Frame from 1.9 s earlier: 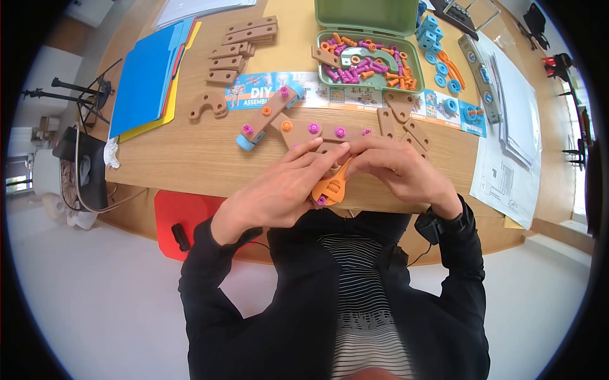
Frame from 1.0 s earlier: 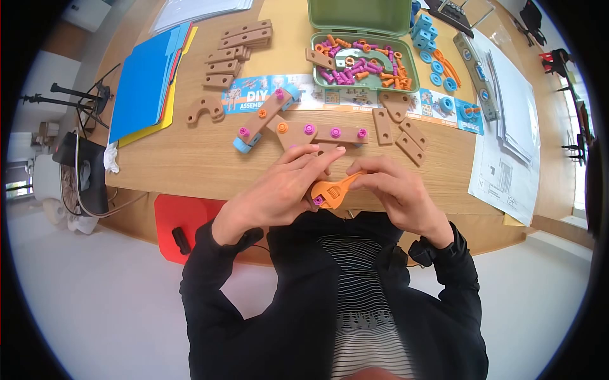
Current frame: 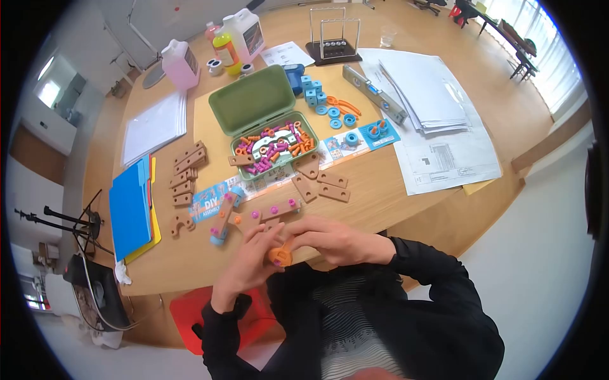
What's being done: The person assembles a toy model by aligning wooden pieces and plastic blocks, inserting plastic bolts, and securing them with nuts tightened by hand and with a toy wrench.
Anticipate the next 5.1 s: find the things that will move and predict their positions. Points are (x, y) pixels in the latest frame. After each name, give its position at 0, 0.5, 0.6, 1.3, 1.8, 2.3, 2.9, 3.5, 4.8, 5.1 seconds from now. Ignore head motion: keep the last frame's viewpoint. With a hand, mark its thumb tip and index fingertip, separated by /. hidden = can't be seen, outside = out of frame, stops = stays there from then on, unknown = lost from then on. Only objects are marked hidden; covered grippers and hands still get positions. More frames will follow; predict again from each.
orange toy wrench: (284, 253) (323, 164) (342, 148) (362, 160) stops
wooden toy model with bolts: (251, 223) (250, 223) (249, 223) (248, 218) (250, 221) (249, 220) (245, 225) (242, 230) stops
blue wheel with orange bolt: (374, 131) (374, 131) (374, 131) (374, 131) (376, 130) (374, 132) (357, 133) (308, 183) (294, 220) (292, 221)
left hand: (280, 270)/(284, 224) (277, 270)/(287, 238) (277, 272)/(286, 240) (271, 228)/(264, 205) (285, 221)/(279, 199) (290, 216)/(284, 200) (282, 224)/(282, 209) (280, 235)/(279, 219) (276, 240)/(279, 223) (274, 240)/(276, 223)
right hand: (317, 246)/(295, 248) (354, 173)/(345, 164) (368, 161)/(360, 152) (375, 150)/(372, 142) (373, 130)/(376, 121) (373, 132)/(376, 128) (361, 131)/(363, 127) (302, 190)/(299, 181) (302, 231)/(287, 216) (300, 232)/(285, 215)

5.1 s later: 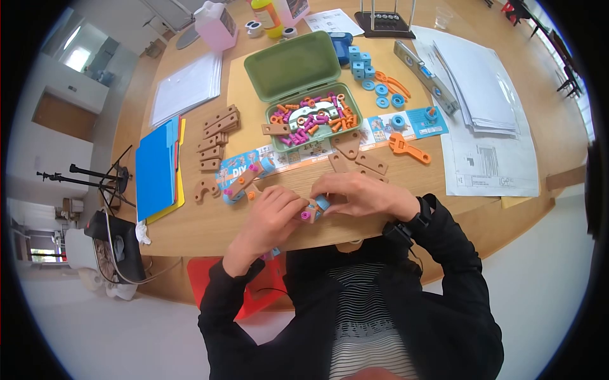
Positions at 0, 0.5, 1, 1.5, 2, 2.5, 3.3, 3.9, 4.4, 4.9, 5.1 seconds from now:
blue wheel with orange bolt: (323, 202) (316, 196) stops
left hand: (301, 221)/(305, 204) (298, 215)/(299, 198) (293, 212)/(295, 197) (293, 211)/(297, 196) (299, 210)/(299, 195) unknown
right hand: (329, 217)/(316, 197) (326, 206)/(311, 188) (324, 193)/(314, 183) (323, 189)/(315, 183) (324, 185)/(317, 183) (323, 190)/(320, 189) (325, 190)/(319, 186) (324, 188)/(322, 190) (325, 196)/(322, 188) (320, 191)/(326, 191) (322, 191)/(327, 191)

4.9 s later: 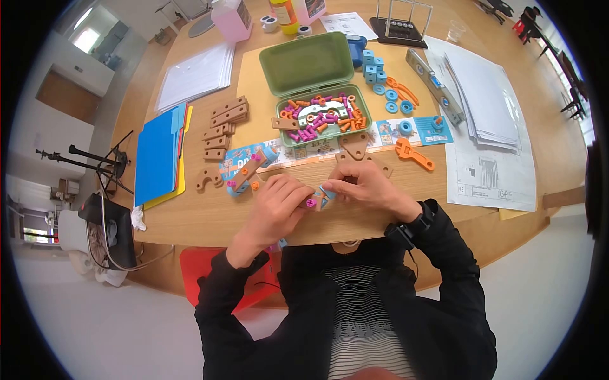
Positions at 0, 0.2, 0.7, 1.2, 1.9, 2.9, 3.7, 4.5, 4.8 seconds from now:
right hand: (326, 188)/(332, 189) (329, 188)/(333, 189) (331, 188)/(329, 186) (330, 184)/(327, 181) (331, 188)/(328, 184) (332, 190)/(330, 186) (337, 189)/(330, 185) (340, 175)/(336, 190) (339, 185)/(332, 182)

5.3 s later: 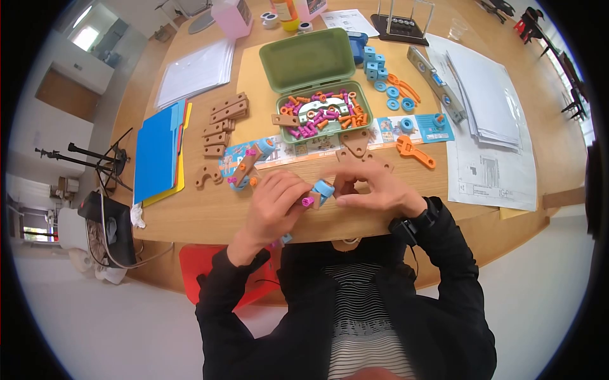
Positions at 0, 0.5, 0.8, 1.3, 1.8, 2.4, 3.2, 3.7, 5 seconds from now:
right hand: (337, 194)/(326, 177) (334, 191)/(324, 173) (334, 202)/(321, 182) (337, 199)/(324, 182) (338, 199)/(323, 179) (335, 198)/(322, 180) (329, 203)/(317, 177) (330, 201)/(314, 175) (330, 198)/(315, 187)

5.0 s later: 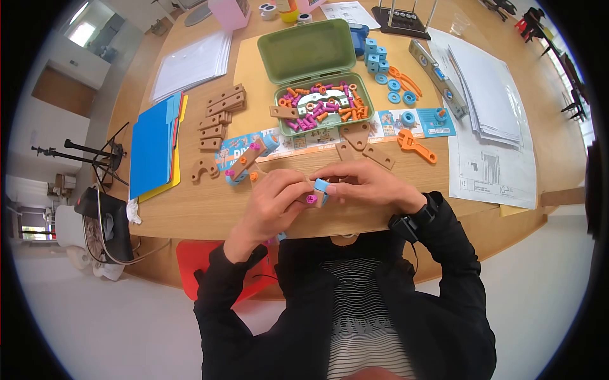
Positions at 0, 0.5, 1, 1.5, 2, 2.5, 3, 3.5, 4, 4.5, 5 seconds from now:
blue wheel with orange bolt: (322, 186) (323, 187) (326, 191) (325, 183) (324, 175) (323, 175) (324, 174) (318, 153) (317, 153) (319, 158) (318, 166)
left hand: (307, 201)/(310, 187) (304, 201)/(308, 188) (305, 203)/(310, 190) (311, 201)/(309, 187) (301, 195)/(298, 176) (256, 184)/(251, 171) (240, 181)/(236, 159) (238, 180)/(232, 164) (240, 182)/(233, 164) (284, 185)/(278, 163) (305, 186)/(307, 172)
right hand: (330, 193)/(314, 181) (333, 185)/(323, 178) (334, 185)/(328, 184) (334, 171)/(333, 170) (341, 155)/(341, 154) (340, 156)/(342, 155) (345, 150)/(345, 149) (383, 126)/(382, 124) (330, 175)/(319, 146) (323, 179)/(312, 149) (324, 188)/(313, 161)

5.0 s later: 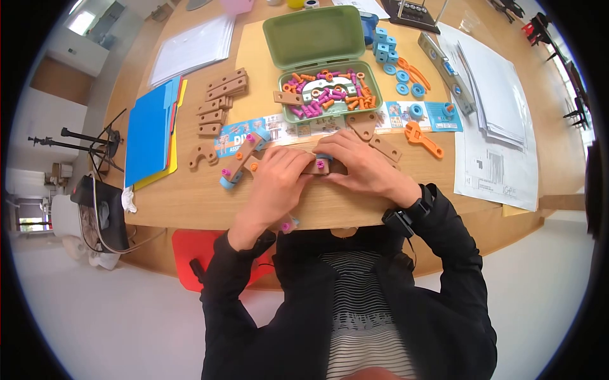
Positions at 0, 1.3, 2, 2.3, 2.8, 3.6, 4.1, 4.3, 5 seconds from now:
blue wheel with orange bolt: (324, 156) (323, 162) (328, 175) (329, 177) (333, 180) stops
left hand: (310, 176)/(312, 161) (314, 182)/(311, 164) (311, 195)/(313, 178) (312, 196)/(315, 180) (317, 197)/(320, 180) (311, 196)/(316, 179) stops
right hand: (329, 178)/(318, 150) (335, 178)/(318, 157) (337, 171)/(330, 168) (336, 173)/(332, 169) (334, 171)/(336, 171) (341, 177)/(334, 173) (335, 173)/(338, 177) (337, 174)/(334, 176) (338, 178)/(337, 181)

